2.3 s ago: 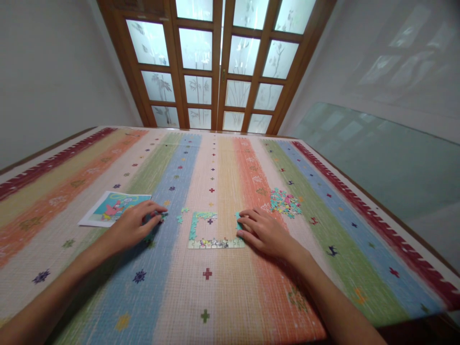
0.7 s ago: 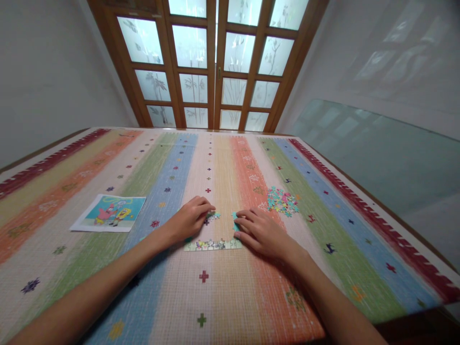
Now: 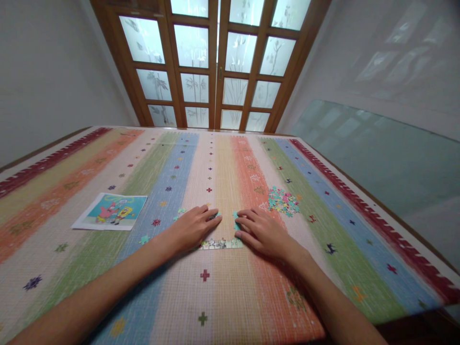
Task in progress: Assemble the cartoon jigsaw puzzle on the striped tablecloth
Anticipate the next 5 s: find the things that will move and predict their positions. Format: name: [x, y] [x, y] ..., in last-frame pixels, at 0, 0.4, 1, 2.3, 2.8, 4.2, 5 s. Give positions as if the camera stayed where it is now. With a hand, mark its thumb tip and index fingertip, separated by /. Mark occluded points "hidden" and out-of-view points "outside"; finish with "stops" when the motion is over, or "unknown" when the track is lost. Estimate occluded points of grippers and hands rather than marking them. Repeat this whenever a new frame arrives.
turquoise puzzle piece: [144, 240] [144, 240] [144, 240] [145, 239] [158, 234] [212, 229] [212, 229]
turquoise puzzle piece: [182, 211] [182, 211] [182, 211] [182, 211] [182, 211] [182, 210] [191, 214]
left hand: [206, 226]/[221, 222] [199, 228]/[221, 218] [205, 223]/[218, 219] [145, 244]/[144, 240] [154, 233]/[154, 235] [177, 216]/[179, 210] [191, 216]/[190, 217]
right hand: [237, 233]/[234, 229] [236, 233]/[234, 229] [237, 233]/[234, 229] [237, 230]/[236, 228] [238, 230]/[236, 228] [236, 232]/[231, 230] [227, 229]/[220, 225]

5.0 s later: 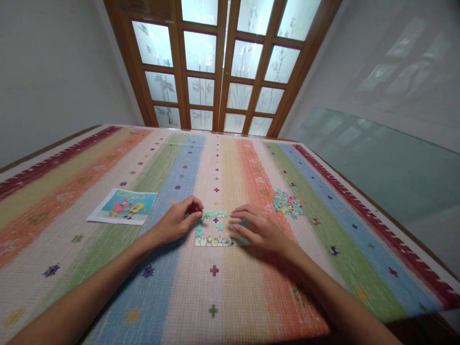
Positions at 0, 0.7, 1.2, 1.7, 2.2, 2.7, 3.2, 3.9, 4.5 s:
turquoise puzzle piece: [201, 211] [214, 223] [230, 213] [228, 214] [228, 215] [227, 214] hidden hidden hidden
turquoise puzzle piece: hidden hidden [185, 217] [185, 218] [187, 216] [189, 214] [206, 219] [221, 223] [238, 214]
left hand: [201, 213]/[200, 214] [211, 219]/[210, 216] [181, 223]/[183, 216] [185, 220]/[184, 219] [188, 218]/[184, 219] [189, 216]/[186, 215] [205, 220]/[204, 219] [217, 224]/[217, 224] [210, 227]/[212, 225]
right hand: [236, 226]/[229, 223] [217, 228]/[211, 226] [234, 215]/[229, 214] [231, 213]/[228, 216] [231, 218]/[225, 220] [230, 220]/[224, 221] [226, 224]/[219, 219] [225, 230]/[222, 222] [236, 218]/[236, 217]

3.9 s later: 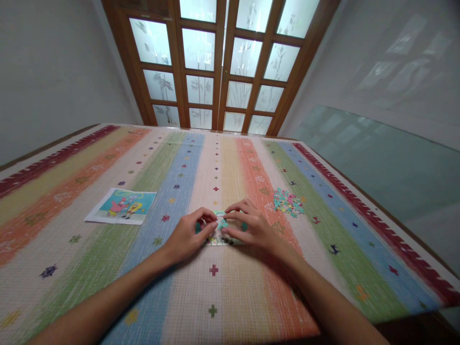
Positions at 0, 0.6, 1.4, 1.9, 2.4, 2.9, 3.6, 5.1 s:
turquoise puzzle piece: [219, 226] [219, 226] [219, 226] [219, 226] [220, 226] [229, 222] [236, 213] [236, 213]
turquoise puzzle piece: [221, 222] [237, 214] [240, 213] [240, 213] hidden hidden hidden hidden
left hand: [216, 224]/[216, 223] [209, 226]/[212, 225] [211, 232]/[216, 222] [211, 232]/[216, 222] [213, 235]/[220, 219] [216, 242]/[223, 223] stops
right hand: [225, 229]/[221, 222] [235, 218]/[236, 216] [238, 216]/[237, 216] [238, 216]/[236, 216] [220, 231]/[219, 229] [231, 224]/[231, 223] [234, 214]/[231, 214] [240, 217]/[235, 218]

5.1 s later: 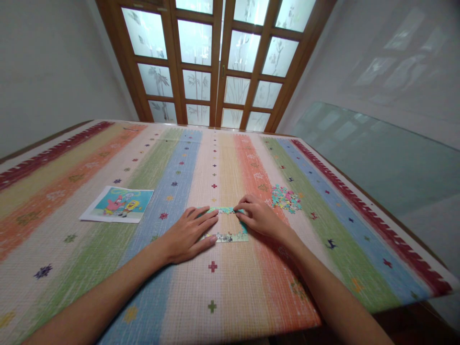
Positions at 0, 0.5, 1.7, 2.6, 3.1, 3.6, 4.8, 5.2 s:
left hand: [215, 240]/[220, 221] [215, 240]/[221, 221] [197, 243]/[204, 208] [197, 240]/[206, 208] [198, 241]/[206, 212] [198, 241]/[207, 213] [198, 242]/[206, 207] [196, 241]/[204, 207]
right hand: [238, 214]/[233, 215] [237, 213]/[236, 218] [240, 214]/[234, 213] [240, 217]/[233, 215] [239, 220]/[233, 218] [235, 225]/[233, 216] [241, 229]/[238, 205] [246, 242]/[240, 207]

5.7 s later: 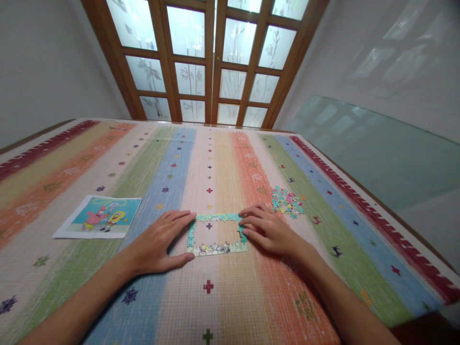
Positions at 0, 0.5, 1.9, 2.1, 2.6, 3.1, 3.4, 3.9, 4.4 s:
right hand: [244, 231]/[238, 229] [243, 236]/[239, 227] [243, 242]/[239, 231] [242, 239]/[240, 233] [243, 234]/[240, 233] [244, 236]/[242, 237] [243, 247]/[236, 224] [243, 249]/[234, 220] [245, 254]/[234, 213]

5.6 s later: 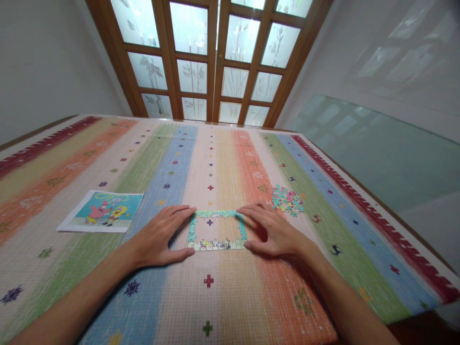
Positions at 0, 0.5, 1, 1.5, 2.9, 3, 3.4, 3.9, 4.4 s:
multicolored puzzle piece: hidden hidden hidden hidden hidden hidden [274, 192] [261, 199] [216, 236]
left hand: [190, 248]/[197, 211] [188, 241]/[196, 211] [189, 238]/[198, 214] [189, 237]/[197, 214] [184, 220]/[181, 224] [184, 220]/[180, 223] [182, 219]/[180, 224] [186, 230]/[186, 233] [201, 260]/[209, 257]
right hand: [248, 243]/[236, 215] [247, 237]/[238, 220] [244, 232]/[242, 229] [243, 233]/[241, 231] [276, 194]/[269, 194] [275, 194]/[268, 194] [274, 194]/[274, 194] [263, 196]/[263, 198] [220, 234]/[216, 236]

